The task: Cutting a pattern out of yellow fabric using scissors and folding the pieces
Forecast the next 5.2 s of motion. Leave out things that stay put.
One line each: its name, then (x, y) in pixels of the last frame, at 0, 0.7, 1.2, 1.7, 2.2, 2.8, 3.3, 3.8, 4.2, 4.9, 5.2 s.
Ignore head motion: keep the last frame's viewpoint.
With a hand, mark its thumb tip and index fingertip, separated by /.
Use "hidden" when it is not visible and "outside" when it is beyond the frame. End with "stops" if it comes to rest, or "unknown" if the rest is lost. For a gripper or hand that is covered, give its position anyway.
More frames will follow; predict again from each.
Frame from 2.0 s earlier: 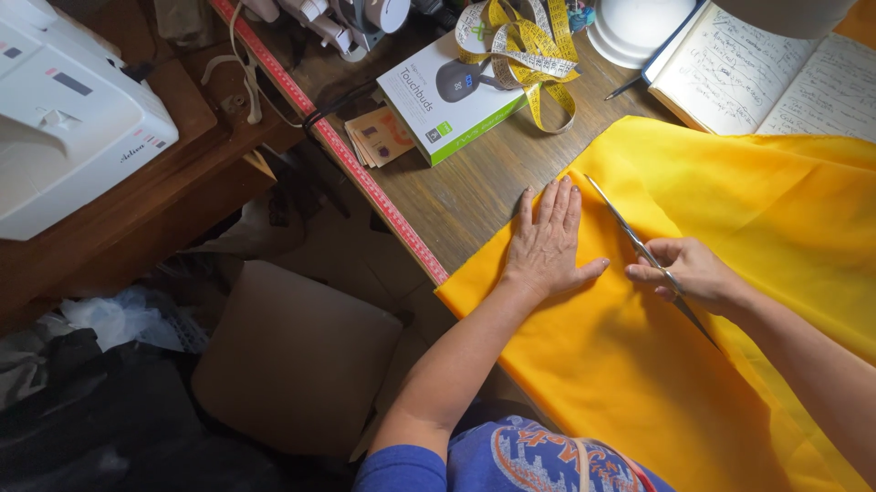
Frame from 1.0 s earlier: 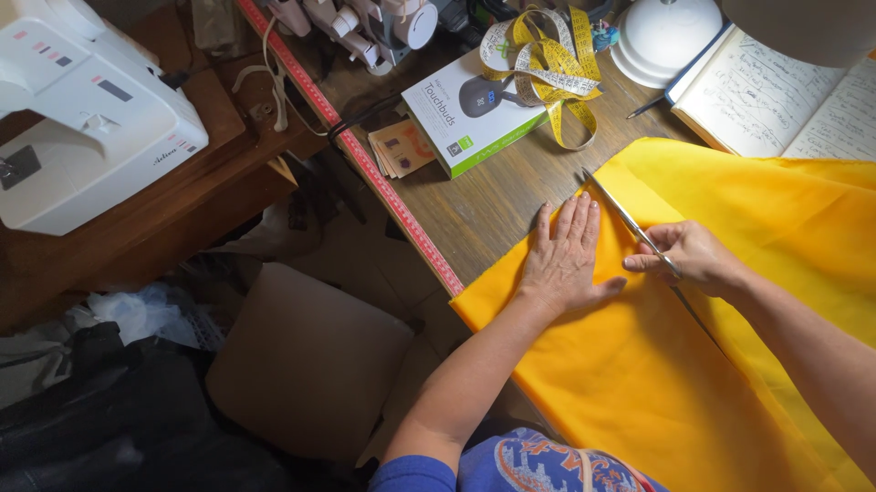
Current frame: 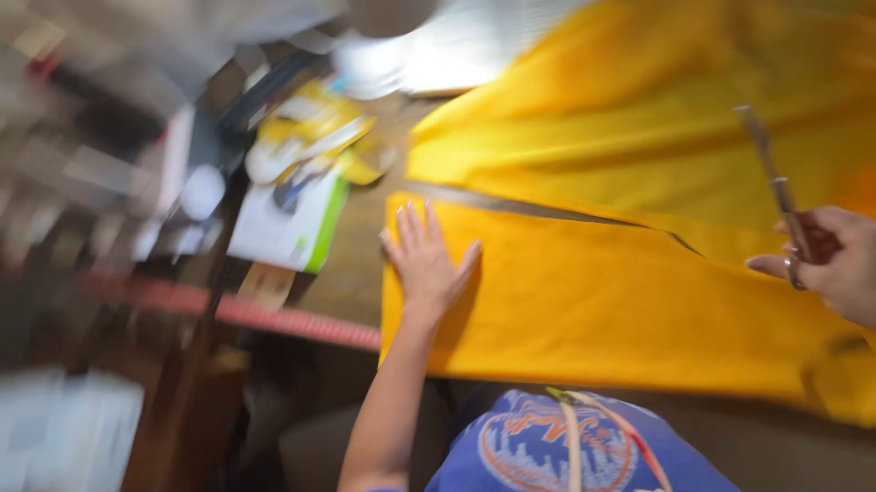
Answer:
metal scissors: (786, 212) (852, 329) (847, 379) (700, 392) (753, 371) (772, 279) (816, 390) (851, 437) (853, 398) (855, 367) (839, 368)
yellow fabric pattern piece: (589, 301) (545, 301) (568, 305) (573, 300) (560, 311) (576, 229) (691, 278) (681, 291) (694, 285) stops
left hand: (479, 248)/(431, 207) (669, 411)/(695, 346) (604, 394)/(623, 347) (396, 329)/(418, 313) (353, 279)/(346, 266) (550, 44)/(546, 41) (688, 308)/(703, 274) (609, 418)/(610, 409) (698, 447)/(705, 440) (731, 375)/(705, 356) (727, 368)/(721, 359)
right hand: (752, 264)/(777, 237) (820, 370)/outside (830, 403)/(869, 380) (714, 397)/(714, 383) (745, 409)/(756, 378) (736, 307)/(754, 304) (778, 433)/(792, 420) outside/(857, 466) outside outside outside/(866, 394)

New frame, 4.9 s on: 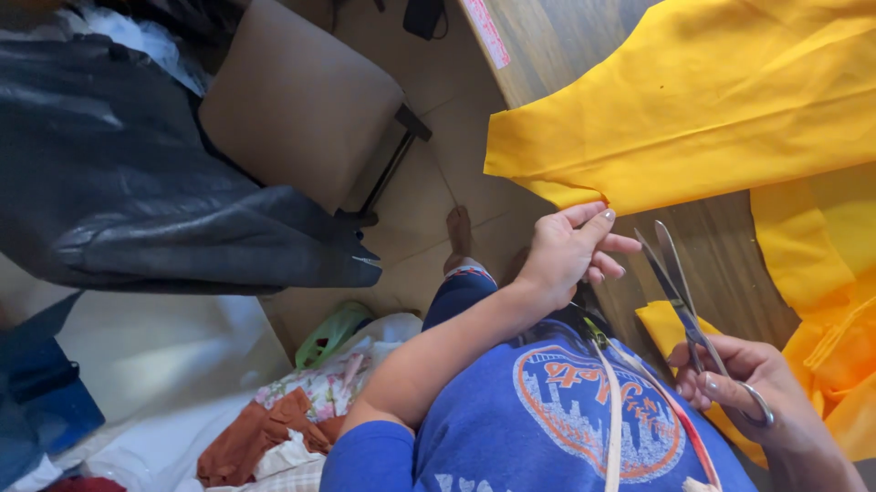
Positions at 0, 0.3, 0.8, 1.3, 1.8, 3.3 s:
metal scissors: (687, 317) (678, 308) (669, 297) (635, 270) (634, 262) (641, 268)
left hand: (613, 213)/(613, 204) (617, 213)/(620, 215) (617, 211)/(617, 217) (610, 211)/(613, 216) (607, 210)/(611, 215) (591, 224)/(590, 233)
right hand: (702, 380)/(674, 356) (684, 351)/(662, 341) (669, 338)/(652, 329) (629, 310)/(624, 303) (623, 297)/(628, 300) (630, 310)/(652, 313)

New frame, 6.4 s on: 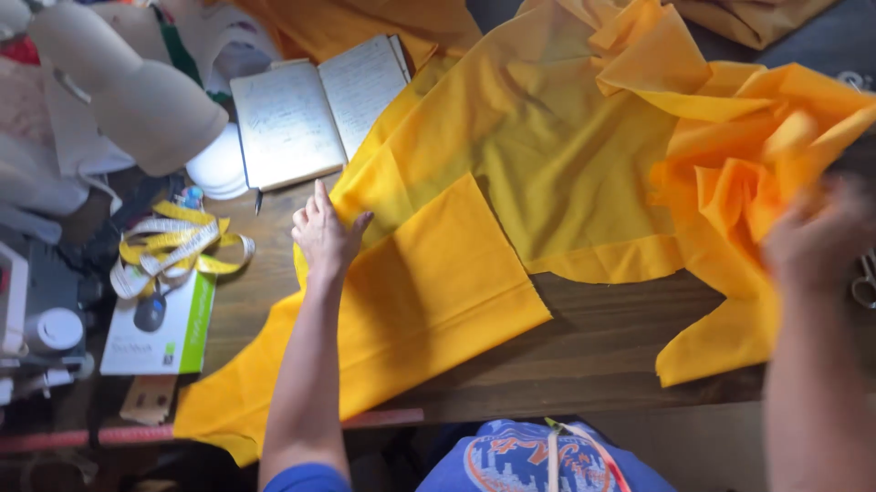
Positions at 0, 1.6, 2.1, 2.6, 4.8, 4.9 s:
large yellow fabric sheet: (602, 164) (626, 300) (569, 287) (648, 224) (286, 102) (286, 102)
thin yellow fabric scrap: hidden hidden hidden (419, 206) (356, 217) (361, 219)
left hand: (371, 219)/(321, 190) (323, 341)/(311, 329) (318, 255)/(316, 252) (676, 355)/(676, 327) (418, 265)/(417, 229) (419, 264)/(417, 240)

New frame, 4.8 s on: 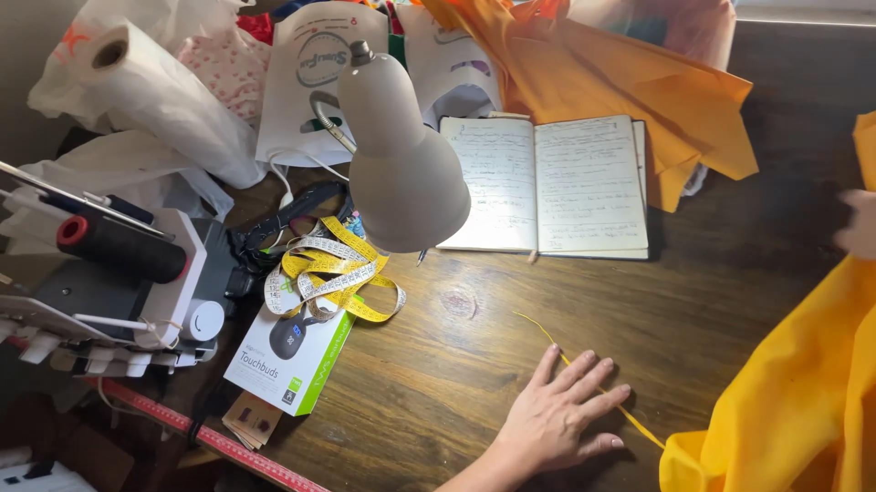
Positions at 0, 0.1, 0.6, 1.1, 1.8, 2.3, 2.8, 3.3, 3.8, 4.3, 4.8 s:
open handwritten notebook: (537, 187) (537, 187) (539, 188) (554, 240) (574, 301) (573, 304) stops
plain orange fabric piece: (623, 82) (623, 82) (623, 82) (623, 82) (616, 112) (619, 108) (602, 106) (436, 78) (466, 108) stops
translucent plastic bag of fabrics: (664, 25) (664, 25) (664, 25) (664, 25) (664, 25) (664, 25) (664, 25) (664, 25) (644, 74) (656, 74) (651, 89)
thin yellow fabric scrap: (595, 385) (594, 387) (575, 394) (596, 416) stops
left hand: (622, 445)/(628, 391) (618, 439)/(621, 403) (570, 377)/(570, 365) (500, 313)/(462, 294) (470, 341)/(441, 322) (467, 345)/(443, 331) stops

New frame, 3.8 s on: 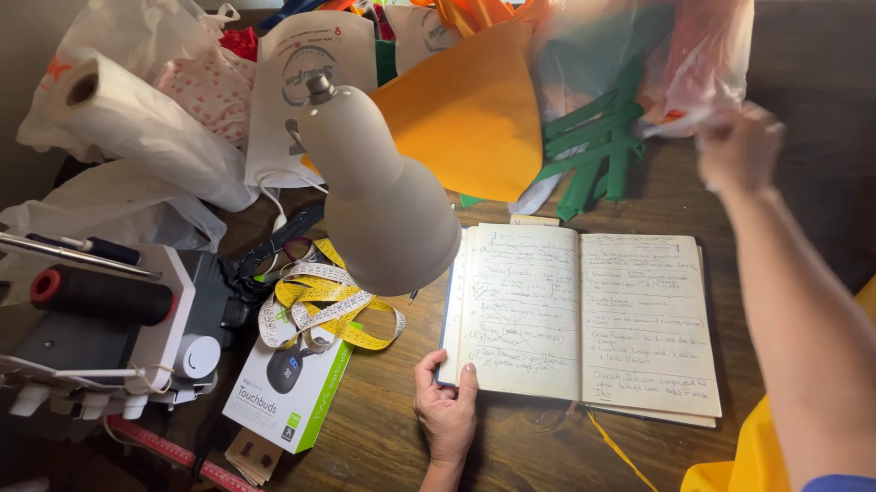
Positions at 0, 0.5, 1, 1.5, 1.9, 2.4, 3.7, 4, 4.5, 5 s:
translucent plastic bag of fabrics: (657, 66) (674, 65) (664, 80) (667, 74) (671, 83) (699, 128) (715, 146) stops
folded orange fabric with dark lettering: hidden hidden hidden (680, 84) (680, 84) (726, 168) (799, 74) (749, 153) (627, 343) (612, 361)
left hand: (468, 368)/(447, 356) (468, 367)/(447, 356) (469, 366)/(448, 356) (470, 365)/(448, 355) (468, 367)/(448, 356) (626, 305)/(651, 279) (655, 78)/(661, 76) (620, 209)/(627, 193) (578, 356)/(557, 308) (564, 338)/(523, 272)
right hand: (717, 131)/(713, 123) (667, 142)/(653, 116) (625, 115)/(628, 109) (695, 67)/(684, 68) (710, 61)/(712, 71) (745, 159)/(714, 92) outside (834, 167)/(826, 140) (640, 311)/(649, 284) (635, 293)/(644, 278)

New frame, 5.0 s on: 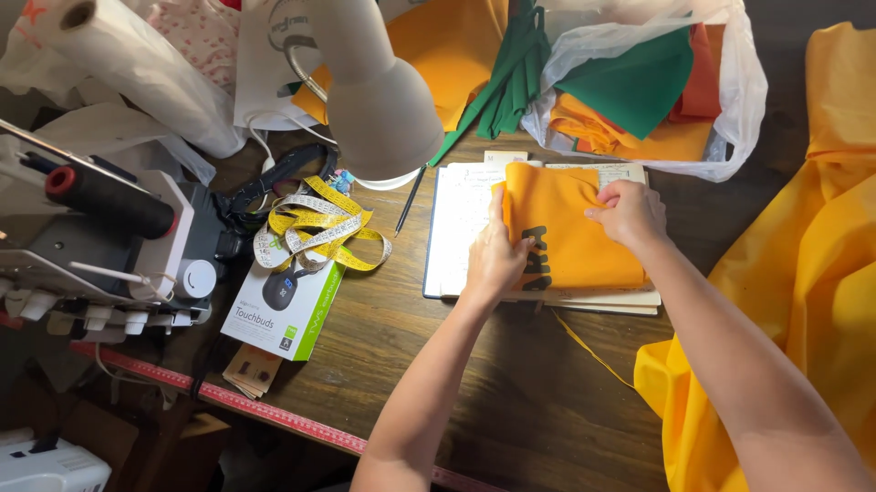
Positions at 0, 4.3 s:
large yellow fabric sheet: (787, 301) (818, 435)
left hand: (531, 242)/(496, 186) (454, 239)/(446, 208)
right hand: (592, 213)/(600, 201) outside

